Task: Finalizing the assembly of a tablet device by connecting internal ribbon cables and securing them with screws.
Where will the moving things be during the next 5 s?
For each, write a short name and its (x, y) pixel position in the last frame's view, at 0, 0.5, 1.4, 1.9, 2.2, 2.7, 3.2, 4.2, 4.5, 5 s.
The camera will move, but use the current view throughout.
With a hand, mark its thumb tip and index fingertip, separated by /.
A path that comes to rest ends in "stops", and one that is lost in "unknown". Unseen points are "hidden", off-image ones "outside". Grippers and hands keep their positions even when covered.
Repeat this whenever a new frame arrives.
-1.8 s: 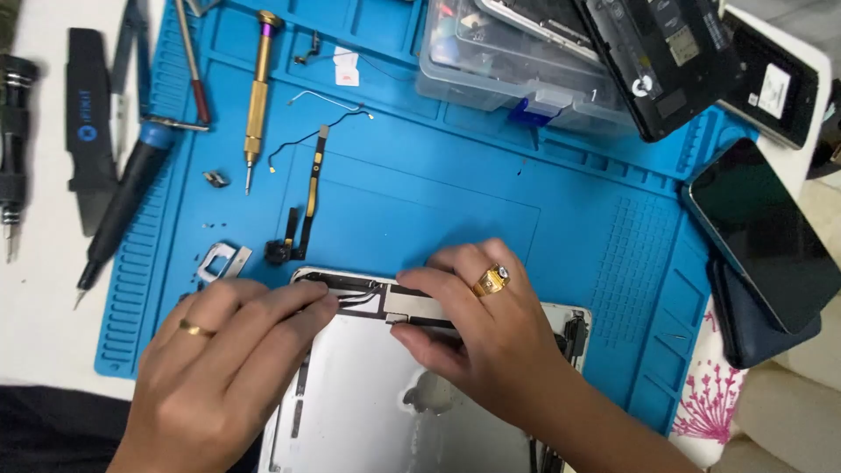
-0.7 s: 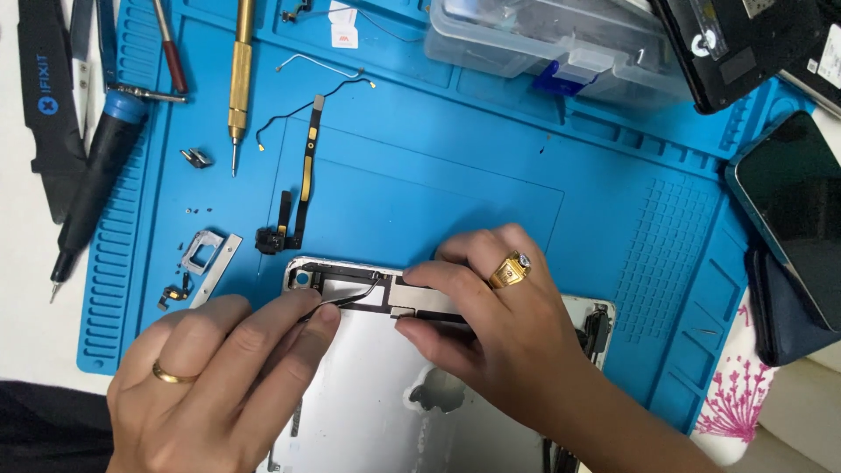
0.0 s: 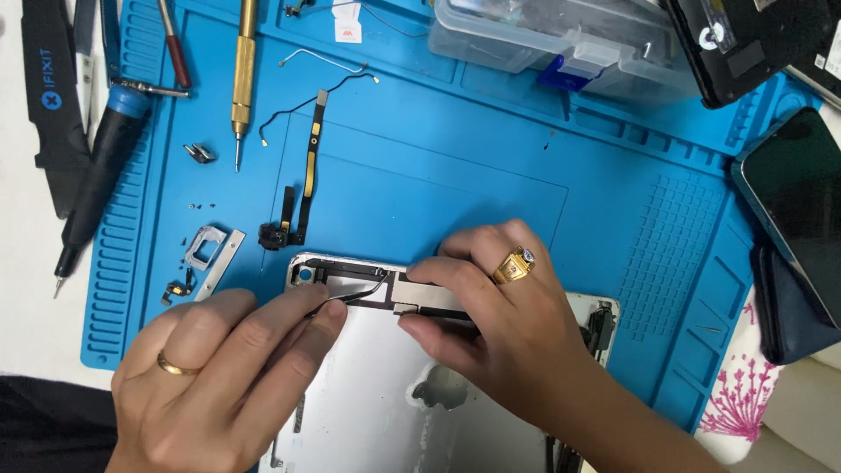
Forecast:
left hand: (318, 322)/(339, 302) (317, 320)/(339, 301) (336, 329)/(346, 305) (330, 328)/(339, 314) (332, 328)/(345, 304) (328, 336)/(343, 298) (347, 326)/(324, 320) (353, 346)/(319, 330) (352, 346)/(320, 331) (354, 333)/(324, 325)

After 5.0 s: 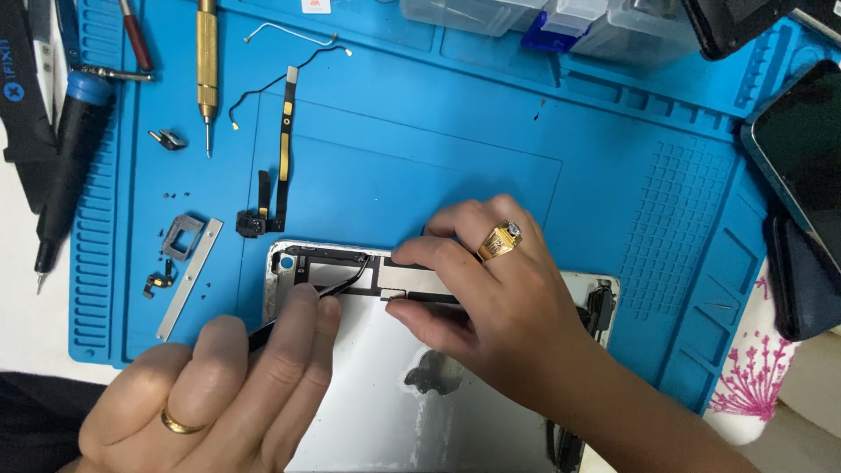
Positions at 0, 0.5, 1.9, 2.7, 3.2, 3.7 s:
open silver tablet housing: (434, 373) (434, 373) (428, 373) (422, 376) (407, 392) (382, 399)
curved metal tweezers: (321, 293) (308, 294) (294, 287) (331, 321) (146, 325) outside
left hand: (335, 318)/(304, 311) (312, 329)/(311, 300) (302, 308)/(313, 295) (318, 312)/(344, 253) (160, 266)/(179, 253) (32, 324)/outside
right hand: (385, 301)/(402, 256) (387, 299)/(403, 255) (395, 288)/(381, 266) (382, 295)/(374, 258) (371, 297)/(360, 270) (367, 364)/(241, 369)

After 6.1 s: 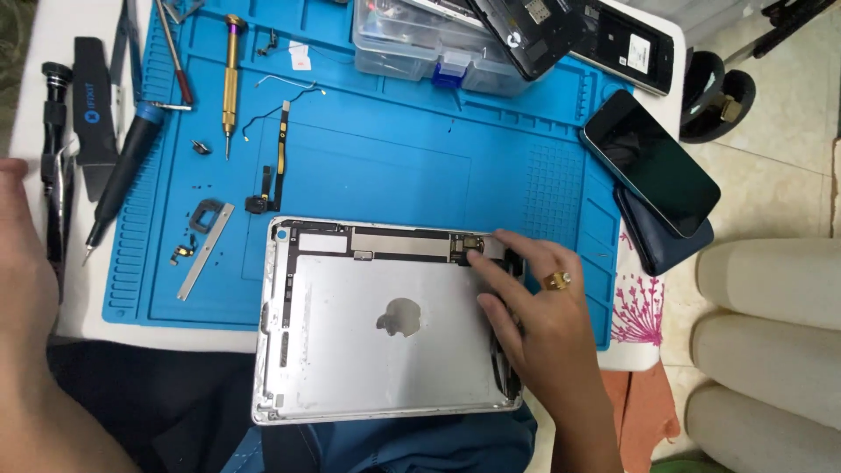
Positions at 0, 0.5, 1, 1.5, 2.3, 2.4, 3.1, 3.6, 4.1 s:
open silver tablet housing: (397, 318) (391, 315) (378, 321) (400, 303) (421, 261) stops
long black and gold ribbon cable: (280, 160) (280, 160) (280, 160) (280, 160) (270, 182) (270, 210) (259, 225) stops
right hand: (483, 289)/(473, 256) (398, 308)/(397, 260) (345, 405)/(307, 344) (392, 369)/(324, 343) (384, 286)/(373, 241) (375, 275)/(365, 235) stops

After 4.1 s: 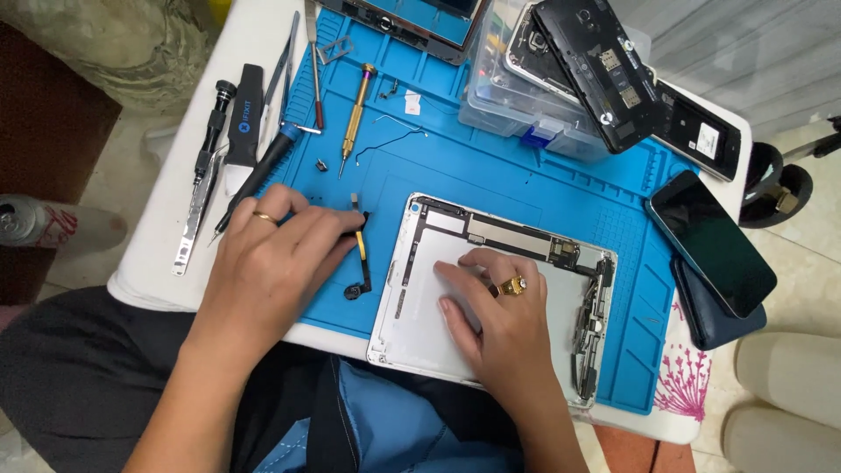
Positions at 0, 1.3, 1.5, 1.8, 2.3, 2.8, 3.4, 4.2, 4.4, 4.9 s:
open silver tablet housing: (494, 297) (494, 295) (492, 295) (496, 296) (497, 291) (497, 291) (502, 288) (499, 282) stops
small black and gold flex connector: hidden (292, 250) (295, 252) (343, 283) (404, 320) (408, 309) (407, 278) stops
left hand: (356, 237)/(354, 222) (285, 257)/(276, 250) (287, 259)/(282, 252) (339, 285)/(325, 253) (402, 311)/(399, 307) (402, 300)/(402, 289) (403, 268)/(401, 258) (387, 269)/(400, 257) stops
right hand: (447, 299)/(442, 269) (447, 298)/(440, 270) (447, 298)/(440, 270) (443, 302)/(442, 278) (401, 322)/(411, 317) (420, 307)/(424, 305) (430, 300)/(426, 284) (425, 289)/(413, 274) (432, 296)/(417, 279) (433, 292)/(413, 275)

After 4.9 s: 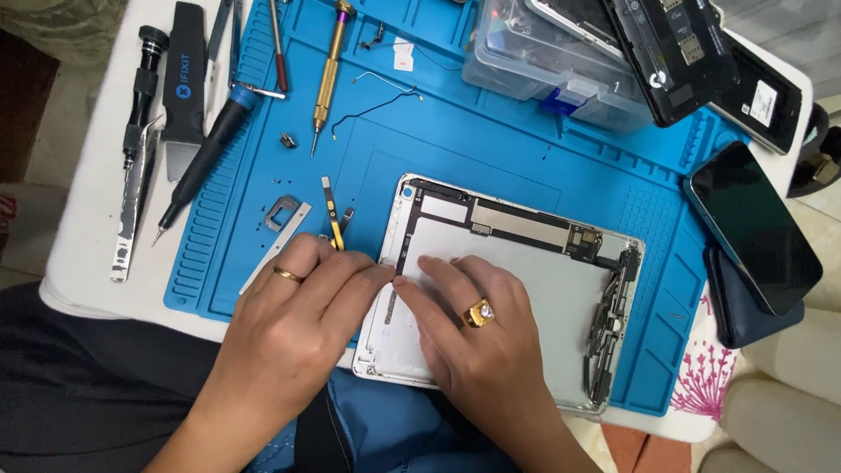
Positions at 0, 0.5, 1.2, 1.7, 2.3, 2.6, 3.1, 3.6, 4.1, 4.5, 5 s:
open silver tablet housing: (502, 290) (504, 292) (497, 306) (495, 308) (492, 302) (490, 302) (493, 304) (489, 300) (490, 299) (492, 309) (496, 318)
small black and gold flex connector: (396, 279) (392, 278) (391, 279) (382, 278) (380, 279) (385, 275) (386, 271) (384, 273) (384, 273) (582, 258) (582, 258)
left hand: (367, 275)/(385, 262) (373, 281)/(383, 268) (348, 277)/(370, 276) (350, 278)/(351, 270) (343, 281)/(350, 274) (331, 279)/(341, 275) (329, 280)/(339, 276) (329, 278)/(339, 272) (331, 275)/(341, 272) (282, 266)/(291, 263) (75, 186)/(79, 178)
right hand: (427, 300)/(402, 281) (415, 309)/(402, 275) (407, 282)/(386, 263) (389, 267)/(387, 271) (381, 271)/(386, 273) (415, 285)/(375, 267) (416, 270)/(388, 259) (412, 282)/(380, 271) (416, 280)/(379, 273) (423, 256)/(376, 241) (410, 231)/(393, 233)

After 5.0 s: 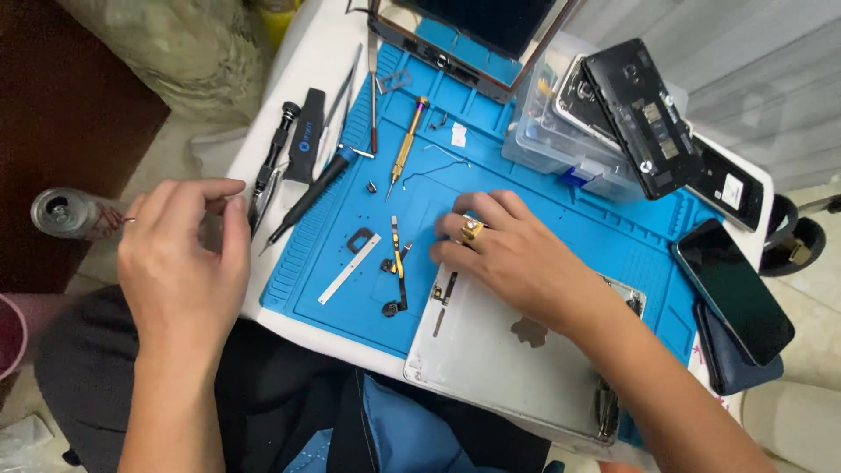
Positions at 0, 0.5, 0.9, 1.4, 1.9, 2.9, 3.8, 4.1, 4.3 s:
open silver tablet housing: (526, 328) (558, 364) (515, 381) (498, 355) (510, 356) (541, 355) stops
small black and gold flex connector: (438, 292) (438, 292) (438, 292) (438, 292) (438, 292) (580, 307) stops
black precision screwdriver with silver rings: (273, 152) (277, 150) (265, 146) hidden hidden (568, 308) stops
left hand: (232, 199)/(237, 194) (280, 158)/(258, 161) (265, 155)/(253, 153) unknown
right hand: (458, 258)/(444, 258) (578, 249)/(556, 253) (618, 301)/(601, 302) (617, 324)/(606, 324) (605, 310)/(603, 305) (605, 307)/(610, 312) stops

